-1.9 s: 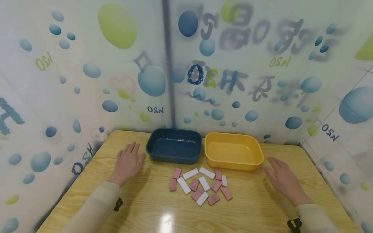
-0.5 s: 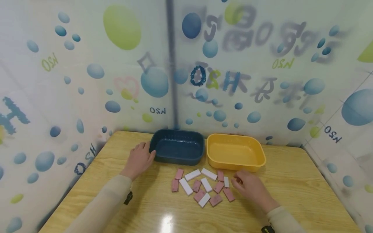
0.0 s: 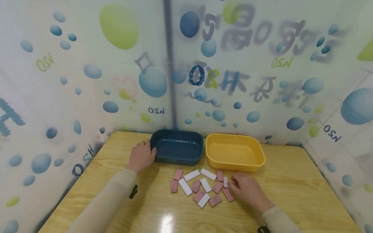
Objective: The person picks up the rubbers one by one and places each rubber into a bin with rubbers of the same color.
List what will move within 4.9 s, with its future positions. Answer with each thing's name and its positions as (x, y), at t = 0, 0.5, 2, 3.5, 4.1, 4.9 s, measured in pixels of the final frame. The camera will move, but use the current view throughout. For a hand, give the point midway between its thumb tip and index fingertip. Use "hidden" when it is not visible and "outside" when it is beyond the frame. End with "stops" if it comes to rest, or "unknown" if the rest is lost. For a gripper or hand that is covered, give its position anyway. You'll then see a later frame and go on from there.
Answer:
small white rubber: (226, 182) (226, 182) (227, 181) (211, 163) (206, 157) (197, 152)
right hand: (228, 184) (226, 188) (225, 187) (213, 170) (207, 164) (198, 158)

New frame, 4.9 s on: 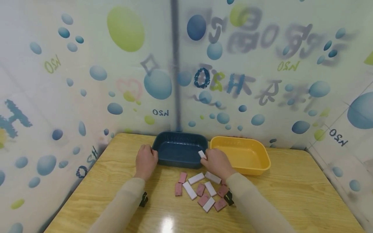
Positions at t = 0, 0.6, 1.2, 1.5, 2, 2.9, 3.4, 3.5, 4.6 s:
small white rubber: (202, 155) (199, 154) (193, 158) stops
right hand: (203, 161) (199, 159) (201, 159) (204, 161) (207, 171) (215, 183) stops

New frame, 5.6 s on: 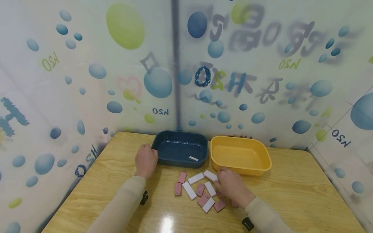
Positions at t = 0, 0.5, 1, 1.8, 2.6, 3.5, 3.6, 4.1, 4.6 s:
white rectangular rubber: (210, 176) (210, 175) (209, 168) (206, 162) (204, 156) (199, 154) (199, 154) (201, 158) (201, 158)
right hand: (215, 183) (214, 180) (212, 174) (210, 167) (206, 160) (200, 157) stops

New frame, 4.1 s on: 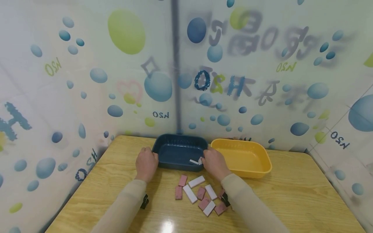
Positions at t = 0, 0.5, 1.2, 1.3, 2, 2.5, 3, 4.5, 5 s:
white rectangular rubber: (211, 192) (211, 192) (211, 192) (211, 192) (211, 192) (211, 192) (210, 190) (209, 186) (210, 182)
right hand: (200, 159) (201, 161) (204, 170) (204, 172) (208, 184) (210, 191) (210, 197) (211, 193) (210, 187)

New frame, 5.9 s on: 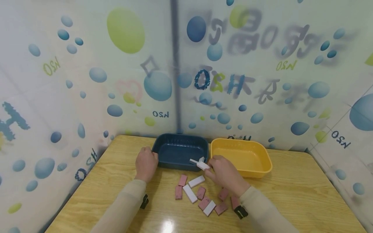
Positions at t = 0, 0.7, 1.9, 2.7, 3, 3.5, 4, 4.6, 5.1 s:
white rectangular rubber: (203, 166) (197, 162) (188, 160) (195, 163) stops
right hand: (205, 170) (197, 166) (189, 162) (188, 162) (190, 162) (194, 164) (198, 171) (199, 178) (199, 181)

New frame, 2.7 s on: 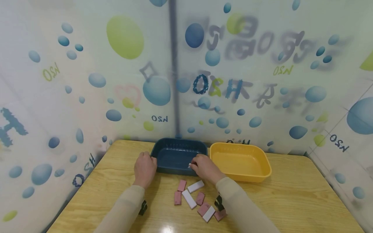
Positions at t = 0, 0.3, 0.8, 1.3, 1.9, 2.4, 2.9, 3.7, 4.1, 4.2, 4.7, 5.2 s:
white rectangular rubber: (196, 186) (196, 186) (196, 186) (196, 186) (196, 186) (196, 186) (195, 187) (194, 186) (195, 184) (194, 185) (191, 181) (193, 173)
right hand: (187, 167) (189, 166) (193, 168) (197, 175) (199, 182) (199, 186) (198, 186) (199, 185) (199, 188) (198, 188) (195, 183) (196, 175)

